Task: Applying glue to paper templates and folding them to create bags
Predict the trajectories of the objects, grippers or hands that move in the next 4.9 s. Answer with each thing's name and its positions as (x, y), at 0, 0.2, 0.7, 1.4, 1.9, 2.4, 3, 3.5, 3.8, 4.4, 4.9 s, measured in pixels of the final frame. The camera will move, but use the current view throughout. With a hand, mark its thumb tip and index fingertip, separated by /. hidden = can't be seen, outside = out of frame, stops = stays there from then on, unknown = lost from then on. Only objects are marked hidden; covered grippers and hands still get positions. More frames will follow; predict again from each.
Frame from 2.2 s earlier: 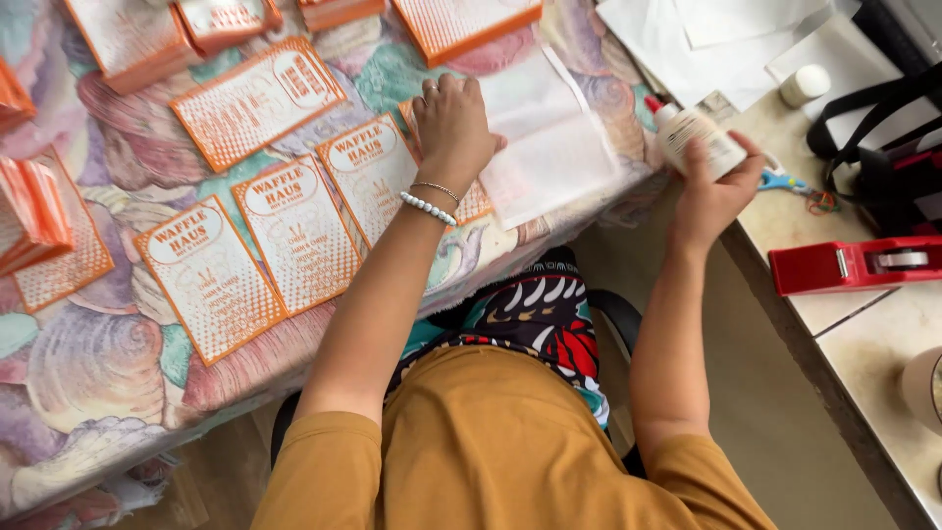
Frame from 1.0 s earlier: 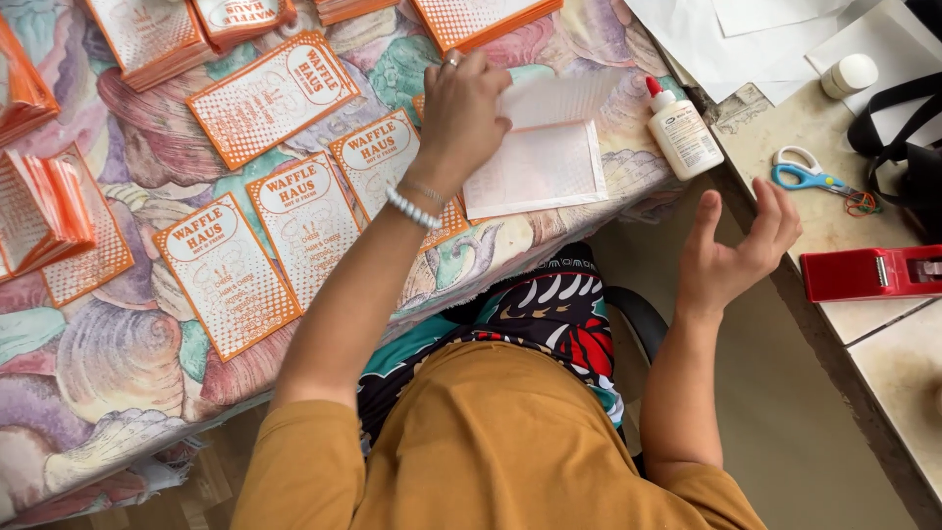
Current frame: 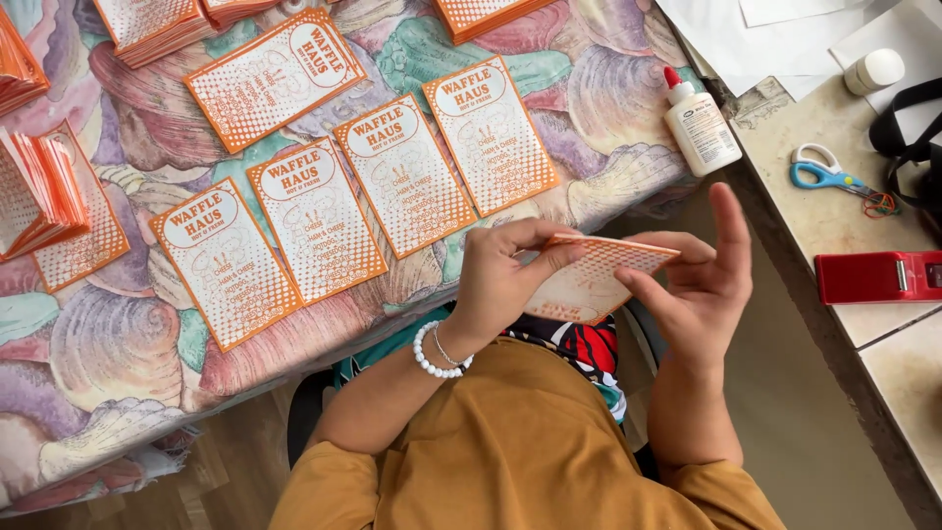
orange and white Waffle Haus paper bag template: (592, 275) (591, 281) (563, 300) (486, 302) (480, 280) (537, 270) (532, 264) (536, 270) (529, 267) (448, 283) (427, 288)
left hand: (587, 253)/(579, 234) (571, 259)/(566, 250) (544, 268)/(546, 262) (498, 252)/(496, 251) (468, 253)/(456, 214) (476, 233)/(471, 225) (463, 237)/(465, 227) (463, 237)/(463, 229) (465, 236)/(467, 231) (483, 243)/(482, 242) (417, 235)/(418, 236)
right hand: (619, 275)/(732, 186) (634, 260)/(752, 196) (602, 286)/(635, 228) (653, 217)/(654, 226) (557, 249)/(639, 141) (628, 256)/(687, 167) (667, 217)/(740, 167) (675, 214)/(743, 165) (678, 204)/(732, 166) (493, 247)/(502, 231) (716, 181)/(704, 185)

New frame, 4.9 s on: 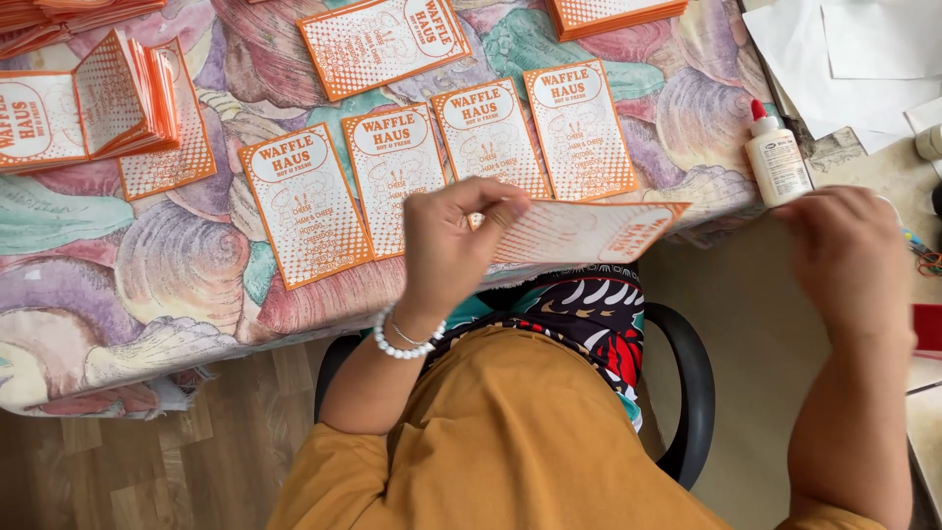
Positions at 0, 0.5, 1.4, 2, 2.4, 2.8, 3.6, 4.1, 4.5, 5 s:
white glue bottle with red nozzle: (777, 163) (777, 163) (777, 163) (777, 163) (777, 163) (777, 163) (777, 163) (777, 163) (771, 156) (826, 158)
orange and white Waffle Haus paper bag template: (581, 233) (544, 229) (472, 181) (693, 121) (701, 104) (695, 113) stops
orange and white Waffle Haus paper bag template: (580, 131) (580, 131) (580, 131) (580, 131) (580, 131) (579, 118) (645, 132) (626, 135) (620, 148) (620, 148)
left hand: (529, 198)/(526, 200) (478, 201)/(474, 194) (410, 198)/(415, 194) (593, 205)/(592, 186) (590, 179)/(595, 197) (591, 184)/(597, 202) (579, 190)/(569, 173) (550, 203)/(570, 193) (548, 227)/(564, 219) (537, 232)/(558, 223)
right hand: (794, 207)/(781, 210) (596, 201)/(607, 171) (632, 241)/(605, 223) (726, 135)/(768, 63) (730, 109)/(774, 46) (702, 120)/(714, 94) (667, 177)/(679, 175) (693, 151)/(690, 141) (761, 205)/(791, 138) (817, 181)/(844, 161)

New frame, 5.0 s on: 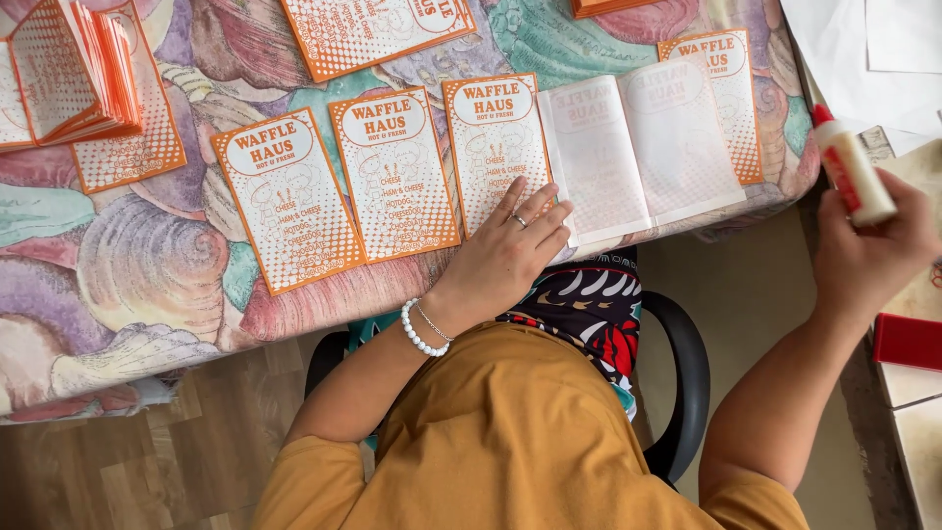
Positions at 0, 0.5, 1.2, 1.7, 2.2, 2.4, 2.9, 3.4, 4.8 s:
white glue bottle with red nozzle: (852, 169) (767, 193) (641, 228) (641, 234) (648, 233) (688, 227) (718, 220) (728, 227) (653, 242)
right hand: (840, 194)/(872, 175) (826, 233)/(847, 220) (611, 229)/(664, 224) (608, 223)/(623, 246) (618, 219)/(625, 238) (652, 215)/(664, 241) (678, 201)/(686, 221) (690, 213)/(708, 236) (621, 226)/(632, 241)

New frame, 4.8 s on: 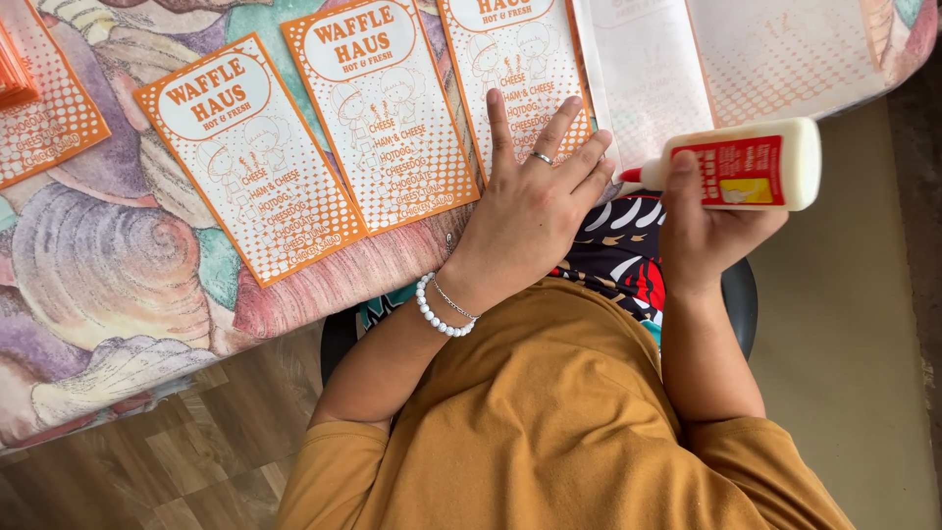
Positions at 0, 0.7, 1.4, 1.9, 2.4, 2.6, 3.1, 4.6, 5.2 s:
white glue bottle with red nozzle: (734, 168) (808, 149) (914, 186) outside (919, 184) (873, 185) (790, 155) (712, 166) (741, 153)
orange and white Waffle Haus paper bag template: (702, 56) (702, 56) (725, 37) (741, 44) (671, 91) (685, 93) (702, 82) (695, 77) (695, 76)
left hand: (593, 186)/(609, 162) (589, 188)/(610, 168) outside outside (583, 83)/(599, 72) (586, 95)/(603, 99) (639, 84)/(604, 96) (613, 159)/(601, 106) (614, 160)/(602, 107)
right hand: (688, 149)/(700, 168) (761, 131)/(787, 161) (883, 166)/(884, 179) (931, 185)/(904, 193) (896, 165)/(864, 170) (855, 164)/(830, 165) (753, 148)/(775, 140) (670, 141)/(686, 152) (696, 129)/(717, 149)

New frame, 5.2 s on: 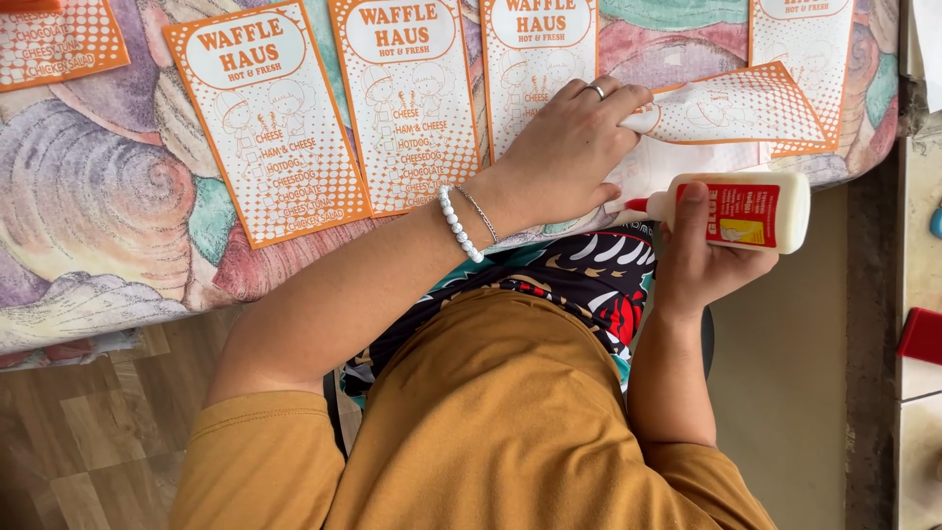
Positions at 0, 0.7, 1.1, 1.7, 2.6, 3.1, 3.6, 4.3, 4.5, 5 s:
white glue bottle with red nozzle: (732, 211) (733, 217) (745, 212) (783, 206) (862, 190) (860, 196) (878, 193) (941, 191) (920, 195) (907, 157)
orange and white Waffle Haus paper bag template: (699, 137) (703, 137) (707, 138) (703, 135) (695, 137) (694, 138) (700, 134) (713, 126) (730, 138) (759, 179)
left hand: (616, 198)/(614, 147) (615, 198)/(617, 148) (615, 199)/(616, 149) (611, 196)/(609, 153) (604, 200)/(602, 157) (603, 200)/(602, 155) (606, 199)/(603, 154) (625, 191)/(644, 143) (657, 200)/(662, 143) (649, 183)/(744, 175)
right hand: (697, 182)/(711, 203) (701, 183)/(713, 198) (718, 181)/(717, 197) (760, 176)/(771, 199) (844, 162)/(847, 177) (843, 168)/(844, 183) (862, 163)/(866, 176) outside/(936, 178) (923, 209)/(909, 187) (896, 153)/(923, 179)

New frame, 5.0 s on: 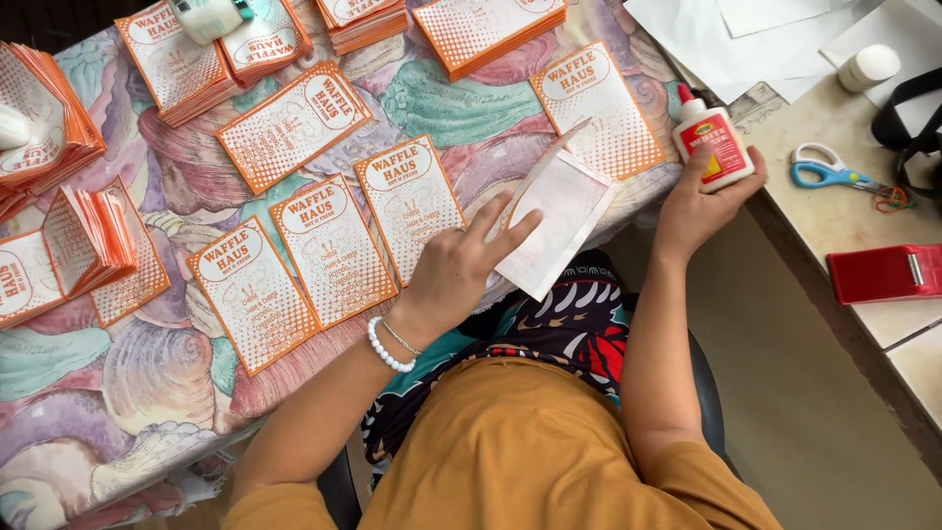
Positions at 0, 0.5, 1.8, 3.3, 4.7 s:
orange and white Waffle Haus paper bag template: (555, 211) (597, 249) (544, 321) (467, 303) (508, 303)
left hand: (485, 241)/(536, 213) (532, 300)/(563, 251) (496, 299)/(498, 300) (399, 306)/(392, 288) (409, 296)/(418, 288)
right hand: (708, 143)/(752, 151) (631, 262)/(672, 224) (600, 293)/(667, 234) (521, 293)/(539, 207) (600, 254)/(659, 193)

